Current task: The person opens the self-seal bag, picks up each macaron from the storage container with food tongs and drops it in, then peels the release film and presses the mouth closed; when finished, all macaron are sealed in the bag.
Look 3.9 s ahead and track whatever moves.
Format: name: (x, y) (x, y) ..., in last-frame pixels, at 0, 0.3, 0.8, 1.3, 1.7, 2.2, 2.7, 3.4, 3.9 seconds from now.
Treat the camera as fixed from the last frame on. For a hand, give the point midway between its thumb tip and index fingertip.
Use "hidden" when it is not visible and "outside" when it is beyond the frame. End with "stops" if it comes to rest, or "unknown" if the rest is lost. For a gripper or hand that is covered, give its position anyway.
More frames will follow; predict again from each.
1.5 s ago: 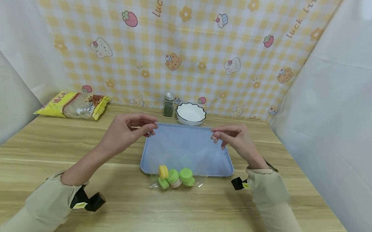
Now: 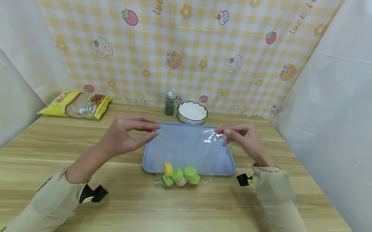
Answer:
clear self-seal bag of macarons: (185, 159) (186, 158) (187, 159) (185, 160) (186, 163) (183, 163) (180, 162) (167, 165) hidden
left hand: (155, 131) (156, 130) (157, 131) (157, 129) (157, 129) (157, 142) (153, 140) (126, 151) unknown
right hand: (219, 133) (218, 133) (220, 130) (200, 121) (163, 140) (167, 143) (203, 144) (201, 157) unknown

